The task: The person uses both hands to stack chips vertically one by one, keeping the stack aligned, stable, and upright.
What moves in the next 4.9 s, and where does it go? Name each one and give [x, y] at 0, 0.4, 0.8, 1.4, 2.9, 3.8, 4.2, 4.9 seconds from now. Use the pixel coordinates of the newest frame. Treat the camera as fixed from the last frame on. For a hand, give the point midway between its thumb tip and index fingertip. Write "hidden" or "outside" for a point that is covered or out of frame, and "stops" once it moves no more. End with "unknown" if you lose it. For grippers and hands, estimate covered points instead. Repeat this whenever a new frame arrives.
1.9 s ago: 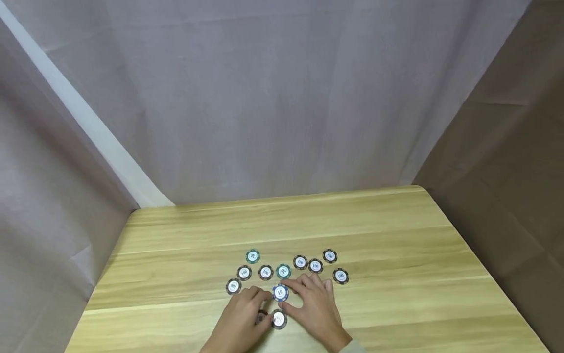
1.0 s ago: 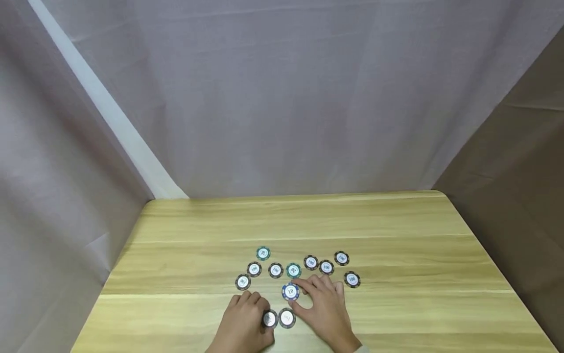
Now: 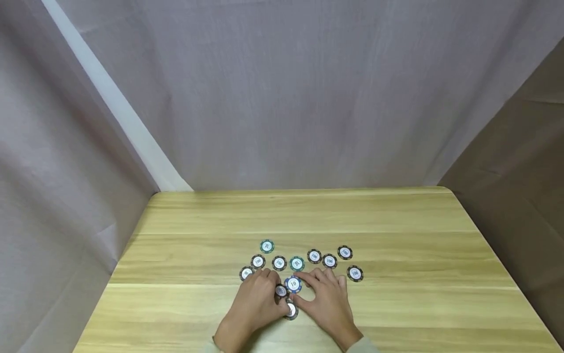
brown poker chip: [281, 291] [287, 283] [292, 284] stops
left hand: [289, 292] [295, 284] [300, 284] [299, 281] [257, 276] [258, 274] [259, 274] [258, 280]

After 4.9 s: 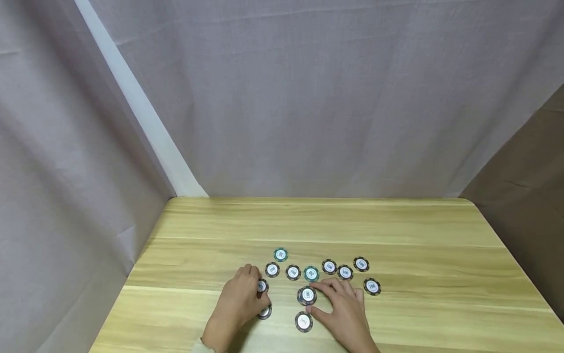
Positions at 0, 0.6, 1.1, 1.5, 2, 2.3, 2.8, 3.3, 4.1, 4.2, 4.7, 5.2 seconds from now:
black poker chip: [262, 286] [283, 292] [301, 295] [307, 295] stops
left hand: [271, 288] [294, 293] [310, 292] [316, 291] [316, 291] [297, 296] [278, 309] [277, 314] [281, 315] stops

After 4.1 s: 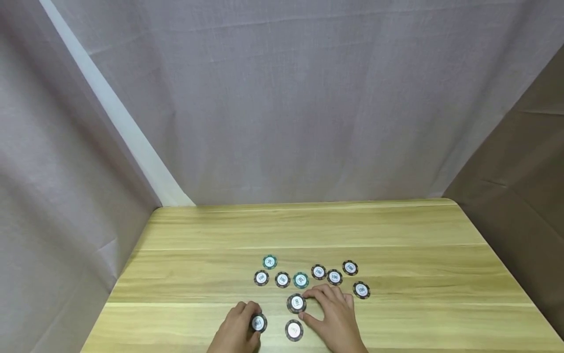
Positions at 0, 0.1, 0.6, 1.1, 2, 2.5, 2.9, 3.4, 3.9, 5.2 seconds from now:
brown poker chip: [258, 323] [259, 323] [259, 326] [261, 320] [287, 304] [296, 303] stops
left hand: [271, 324] [273, 323] [276, 325] [273, 324] [298, 298] [307, 299] [308, 301] [307, 301] [289, 288] [268, 286]

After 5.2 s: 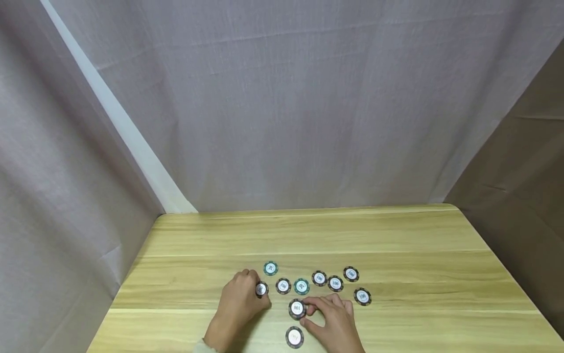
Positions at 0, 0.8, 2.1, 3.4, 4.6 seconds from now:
black poker chip: [261, 289] [281, 298] [297, 307] stops
left hand: [269, 292] [291, 297] [309, 308] [308, 334] [308, 333]

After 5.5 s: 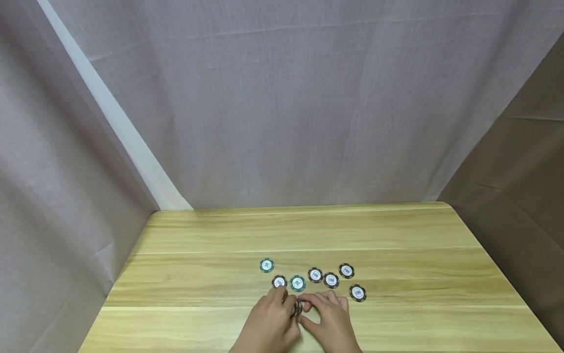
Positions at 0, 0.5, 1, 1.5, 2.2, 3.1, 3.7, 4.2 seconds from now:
black poker chip: [279, 282] [279, 282] [279, 282] [279, 282] [279, 279] [283, 284] [278, 296] [284, 296]
left hand: [302, 310] [305, 302] [306, 306] [306, 296] [294, 286] [290, 289] [286, 298] [297, 296]

